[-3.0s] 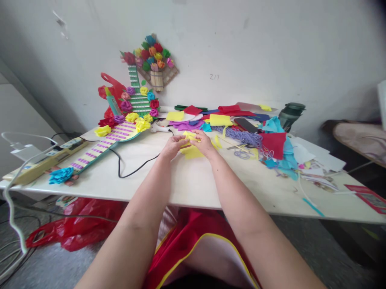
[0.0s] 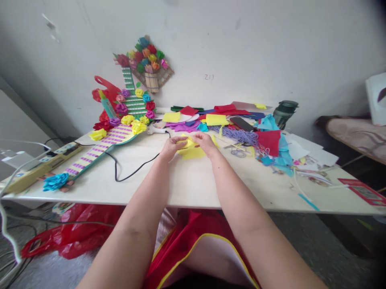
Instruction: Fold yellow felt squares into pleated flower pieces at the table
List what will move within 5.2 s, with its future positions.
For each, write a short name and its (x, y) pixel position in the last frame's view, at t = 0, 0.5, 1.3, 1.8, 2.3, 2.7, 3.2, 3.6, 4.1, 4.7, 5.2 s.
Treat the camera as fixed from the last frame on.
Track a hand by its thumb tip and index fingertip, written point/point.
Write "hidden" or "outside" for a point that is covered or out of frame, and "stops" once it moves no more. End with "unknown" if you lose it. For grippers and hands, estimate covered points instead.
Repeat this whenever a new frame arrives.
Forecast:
left hand: (188, 143)/(188, 139) (187, 143)/(187, 138) (189, 144)/(188, 138) (190, 145)/(185, 131) (190, 142)/(184, 148) (189, 142)/(184, 147) (191, 147)/(188, 146) (189, 144)/(187, 142) (187, 142)/(185, 141) stops
right hand: (192, 137)/(193, 138) (190, 141)/(194, 144) (189, 143)/(194, 143) (188, 142)/(194, 143) (192, 138)/(195, 140) (192, 136)/(194, 139) (189, 138)/(193, 142) (190, 135)/(193, 142) (189, 143)/(193, 145) (184, 142)/(186, 143) (181, 145)/(181, 146)

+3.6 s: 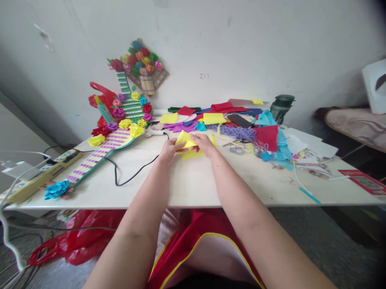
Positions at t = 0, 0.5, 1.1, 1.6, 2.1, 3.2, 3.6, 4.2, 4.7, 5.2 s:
left hand: (187, 144)/(185, 143) (185, 142)/(183, 142) (182, 140)/(182, 138) (183, 140)/(181, 139) (181, 139)/(179, 137) (185, 140)/(184, 144) (187, 145)/(184, 145) (183, 144)/(184, 141) stops
right hand: (188, 135)/(192, 142) (188, 144)/(191, 145) (182, 143)/(184, 143) (179, 146)/(180, 146) (182, 140)/(185, 143) (186, 144)/(192, 144) (186, 144)/(191, 144) (187, 143)/(187, 140) stops

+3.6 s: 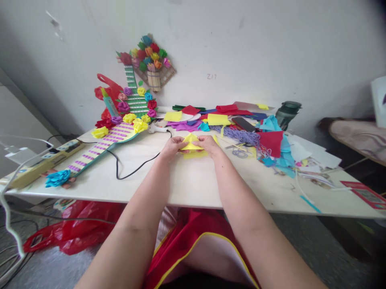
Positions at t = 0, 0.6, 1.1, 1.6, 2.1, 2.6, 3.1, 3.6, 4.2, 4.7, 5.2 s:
left hand: (190, 144)/(186, 143) (186, 143)/(187, 140) (184, 142)/(186, 140) (186, 143)/(186, 139) (188, 139)/(184, 143) (183, 135)/(187, 141) (185, 142)/(189, 140) (185, 142)/(188, 142) (187, 142)/(186, 145) (190, 142)/(185, 146) (192, 145)/(187, 146)

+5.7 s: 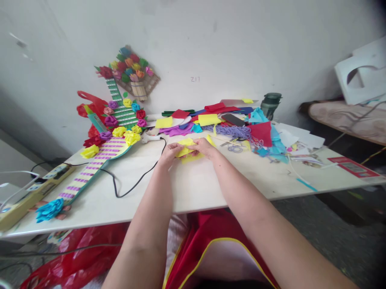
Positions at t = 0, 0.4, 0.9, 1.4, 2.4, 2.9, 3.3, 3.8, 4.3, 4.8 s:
left hand: (186, 147)/(183, 150) (183, 141)/(181, 145) (184, 141)/(180, 148) (182, 140)/(178, 145) (188, 149)/(186, 148) (185, 144)/(181, 145) (187, 148)/(181, 148) (186, 149)/(183, 147) (185, 149)/(183, 146) (183, 149)/(183, 145)

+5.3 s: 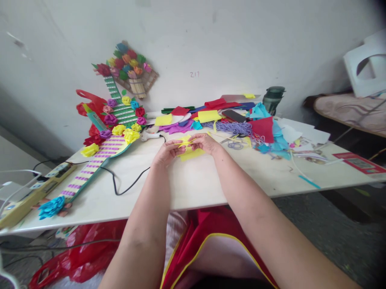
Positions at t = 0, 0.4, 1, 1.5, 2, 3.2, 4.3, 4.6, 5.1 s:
left hand: (179, 146)/(181, 142) (177, 144)/(181, 143) (185, 145)/(181, 149) (183, 143)/(178, 149) (183, 144)/(178, 149) (187, 145)/(182, 149) stops
right hand: (191, 143)/(189, 141) (188, 140)/(191, 142) (185, 145)/(187, 142) (191, 138)/(188, 139) (191, 140)/(188, 140) (187, 139)/(190, 143) stops

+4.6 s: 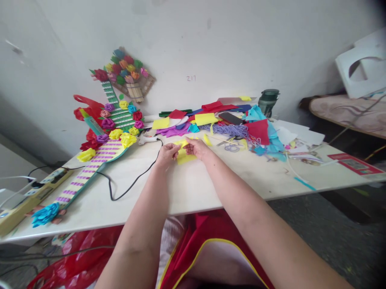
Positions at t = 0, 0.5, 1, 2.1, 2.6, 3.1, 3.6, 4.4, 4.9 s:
yellow felt square: (183, 147) (184, 148) (182, 147) (182, 151) (182, 150) (181, 148) (178, 146) (175, 146) (186, 129)
left hand: (183, 145)/(177, 151) (185, 146)/(179, 152) (172, 138)/(172, 153) (186, 148)/(181, 153) (186, 146)/(179, 157) (181, 144)/(177, 154) (177, 145)/(174, 149) (174, 143)/(172, 145) (170, 140)/(170, 146)
right hand: (184, 138)/(185, 143) (183, 140)/(188, 143) (183, 140)/(190, 144) (183, 139)/(189, 146) (186, 139)/(191, 144) (185, 140)/(189, 145) (180, 143)/(184, 148) (181, 145)/(179, 145) (192, 137)/(190, 137)

